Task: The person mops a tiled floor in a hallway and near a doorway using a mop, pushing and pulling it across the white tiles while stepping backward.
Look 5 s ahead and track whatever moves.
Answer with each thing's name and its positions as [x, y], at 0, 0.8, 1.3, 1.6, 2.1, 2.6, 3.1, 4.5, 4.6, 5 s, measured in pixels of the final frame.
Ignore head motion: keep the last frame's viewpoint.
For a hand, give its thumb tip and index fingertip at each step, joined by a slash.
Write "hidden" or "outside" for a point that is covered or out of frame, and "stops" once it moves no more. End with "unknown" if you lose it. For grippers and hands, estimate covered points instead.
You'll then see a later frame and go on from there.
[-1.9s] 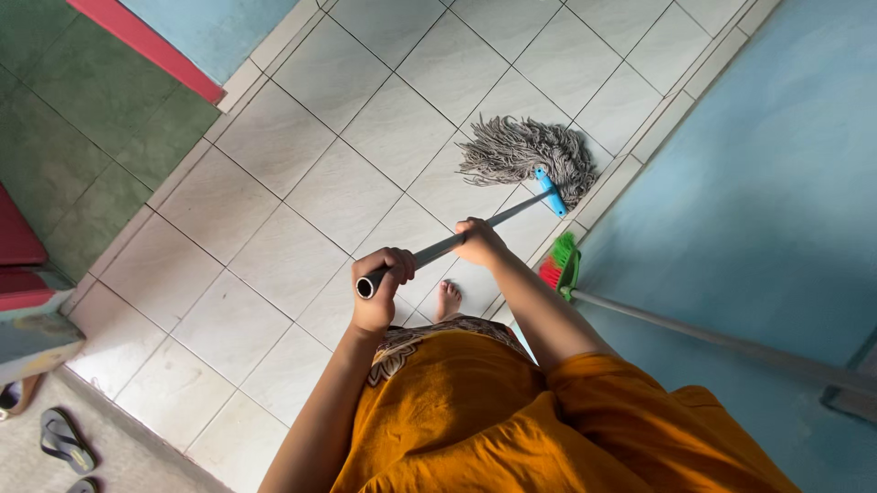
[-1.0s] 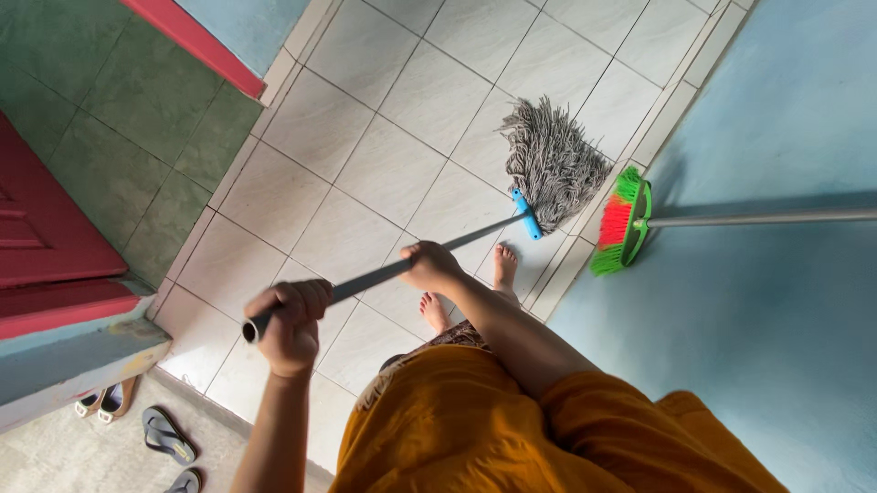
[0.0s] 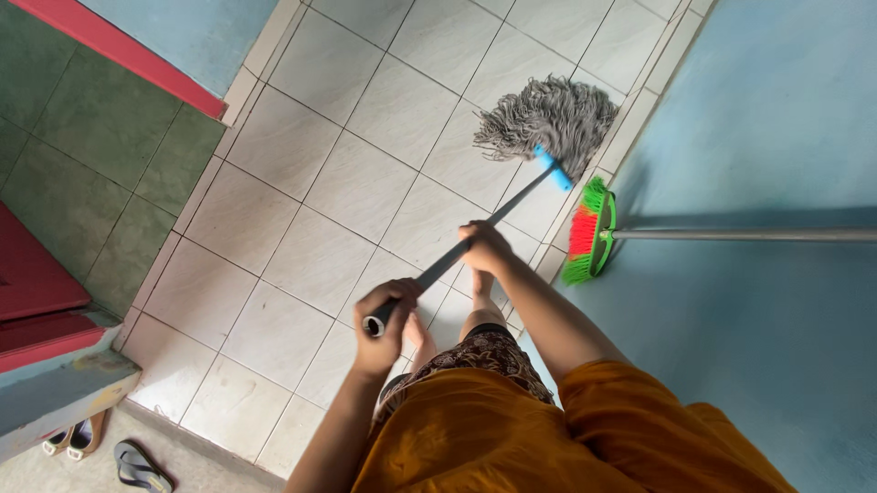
string mop with grey handle and blue clamp: [500, 214] [488, 219] [439, 229] [440, 230] [489, 190] [475, 207] [437, 249] [372, 250] [353, 261] [383, 248]
left hand: [408, 302]/[409, 301] [327, 285]/[338, 295] [175, 380]/[214, 388] [190, 416]/[227, 409] [352, 277]/[367, 279] [329, 309]/[343, 298] [279, 378]/[286, 364] [214, 391]/[218, 384] [196, 415]/[202, 407] [252, 396]/[259, 385]
right hand: [465, 246]/[467, 244] [428, 255]/[435, 251] [387, 277]/[391, 270] [388, 288]/[391, 282] [445, 235]/[447, 225] [424, 251]/[433, 250] [386, 299]/[401, 296] [338, 296]/[348, 295] [324, 309]/[334, 308] [361, 301]/[367, 298]

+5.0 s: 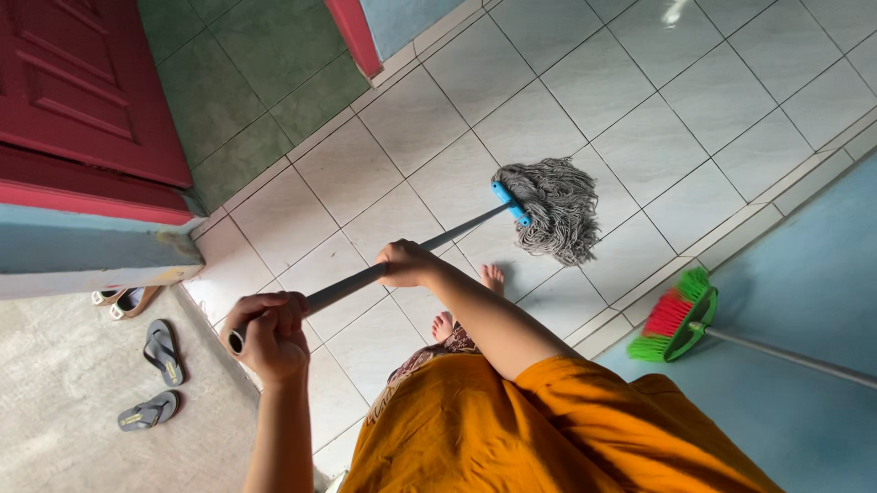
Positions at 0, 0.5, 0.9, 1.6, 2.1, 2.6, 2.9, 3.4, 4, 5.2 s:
string mop with grey handle and blue clamp: [438, 241] [547, 203] [500, 222] [484, 237] [489, 218] [351, 261] [311, 291] [390, 206] [389, 201] [245, 450]
left hand: [271, 316]/[284, 310] [450, 269]/[459, 266] [367, 297]/[376, 289] [351, 326]/[362, 315] [388, 291]/[393, 285] [203, 400]/[203, 388] [144, 462]/[150, 446] [293, 322]/[297, 305] [287, 320]/[288, 310] outside
right hand: [388, 277]/[394, 278] [496, 237]/[501, 237] [444, 257]/[447, 257] [435, 276]/[440, 276] [452, 252]/[458, 252] [325, 311]/[337, 304] [288, 346]/[302, 340] [370, 254]/[377, 250] [376, 253]/[381, 250] outside/[289, 486]

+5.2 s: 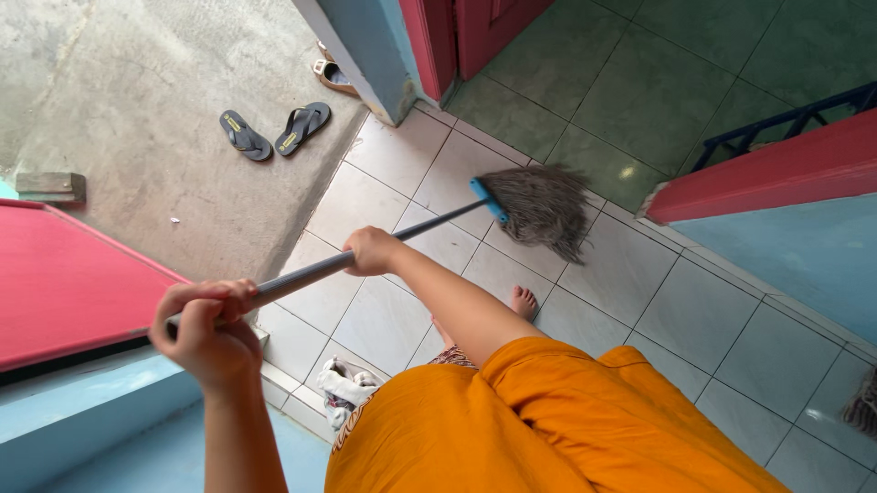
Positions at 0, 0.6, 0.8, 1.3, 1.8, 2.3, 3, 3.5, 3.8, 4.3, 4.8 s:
string mop with grey handle and blue clamp: [411, 231] [481, 262] [551, 281] [583, 298] [420, 250] [499, 271] [575, 293] [413, 258] [423, 254] [445, 239] [306, 238]
left hand: [213, 303]/[218, 299] [294, 238]/[306, 239] [407, 239]/[419, 241] [457, 260]/[469, 261] [198, 287]/[209, 292] [321, 247]/[333, 260] [452, 280]/[464, 280] [217, 307]/[226, 303] [248, 298]/[256, 291] [283, 270]/[291, 265] [121, 379]/[125, 377]
right hand: [345, 267]/[352, 265] [405, 262]/[418, 267] [475, 272]/[483, 277] [510, 287]/[515, 290] [341, 271]/[351, 272] [419, 271]/[429, 274] [505, 284]/[509, 287] [354, 281]/[361, 280] [373, 277]/[381, 275] [396, 257]/[405, 259] [284, 291]/[294, 288]

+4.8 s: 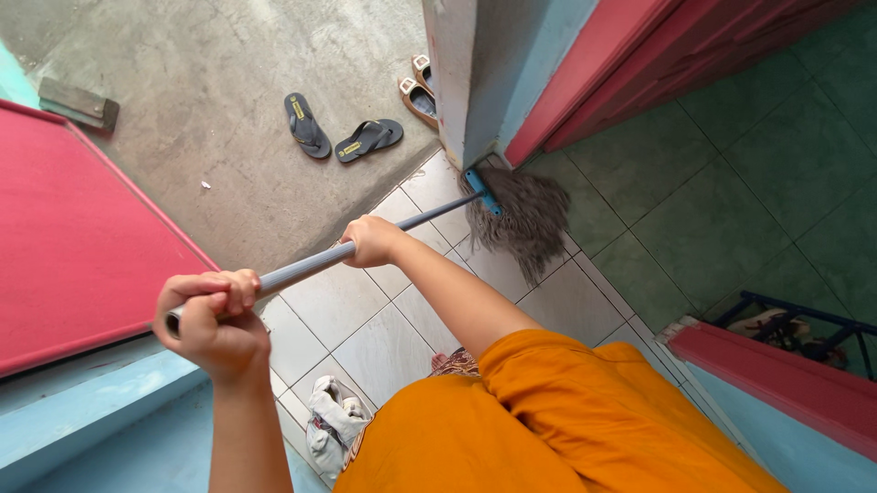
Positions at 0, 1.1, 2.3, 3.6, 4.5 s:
string mop with grey handle and blue clamp: [410, 223] [458, 277] [389, 307] [402, 326] [309, 281]
left hand: [218, 298]/[224, 297] [285, 305]/[291, 302] [218, 440]/[222, 432] [205, 377]/[215, 372] [49, 329]/[55, 329]
right hand: [350, 257]/[358, 258] [396, 290]/[405, 288] [349, 342]/[355, 336] [347, 327]/[357, 322] [255, 299]/[262, 291]

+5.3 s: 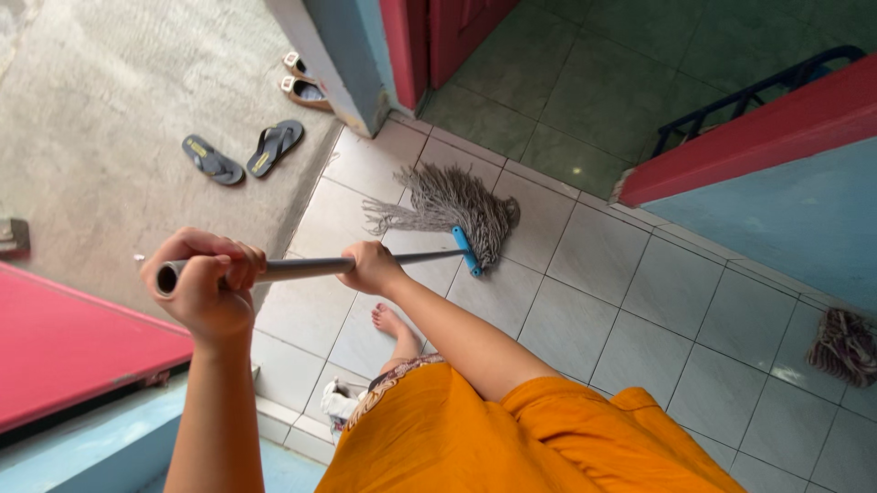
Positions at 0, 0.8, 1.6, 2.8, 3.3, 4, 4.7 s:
string mop with grey handle and blue clamp: [406, 257] [526, 255] [365, 203] [620, 277] [530, 203] [559, 245] [623, 318]
left hand: [213, 263]/[229, 262] [433, 233]/[440, 234] [156, 166]/[168, 173] [563, 225]/[570, 229] [444, 94]/[448, 109] [477, 139]/[486, 145] [561, 234]/[571, 237]
right hand: [338, 267]/[351, 271] [473, 263]/[483, 264] [300, 218]/[309, 219] [556, 260]/[561, 263] [452, 188]/[458, 192] [487, 218]/[489, 226] [551, 279]/[553, 287]

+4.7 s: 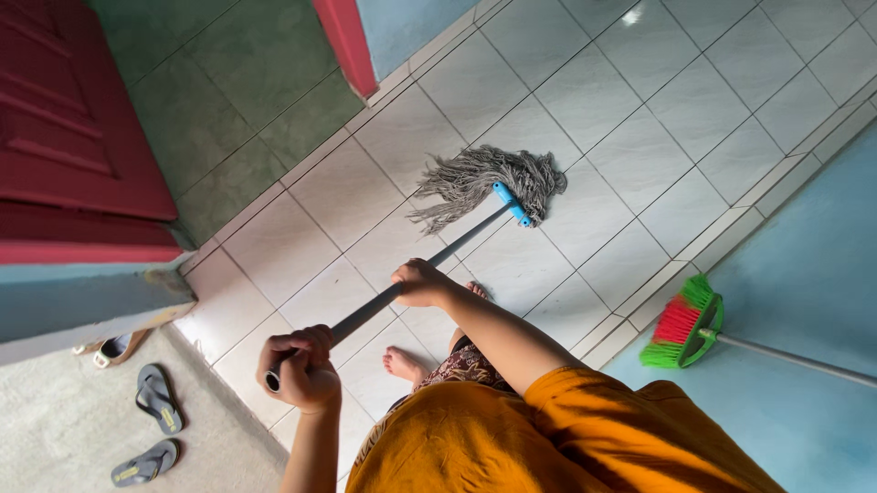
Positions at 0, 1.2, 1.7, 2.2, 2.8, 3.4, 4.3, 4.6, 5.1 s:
string mop with grey handle and blue clamp: [441, 256] [389, 218] [475, 183] [539, 192] [408, 177] [447, 200] [477, 188] [418, 137] [474, 158]
left hand: [300, 356]/[304, 350] [181, 269]/[196, 267] [346, 190]/[354, 184] [462, 213]/[472, 212] [219, 171]/[228, 169] [288, 184]/[304, 175] [359, 180]/[372, 177] [242, 87]/[259, 88] [327, 73]/[344, 78]
right hand: [396, 294]/[406, 293] [325, 252]/[335, 255] [412, 207]/[418, 208] [493, 216]/[496, 215] [340, 199]/[350, 202] [381, 214]/[391, 218] [426, 212]/[431, 212] [355, 156]/[360, 162] [406, 158]/[411, 163]

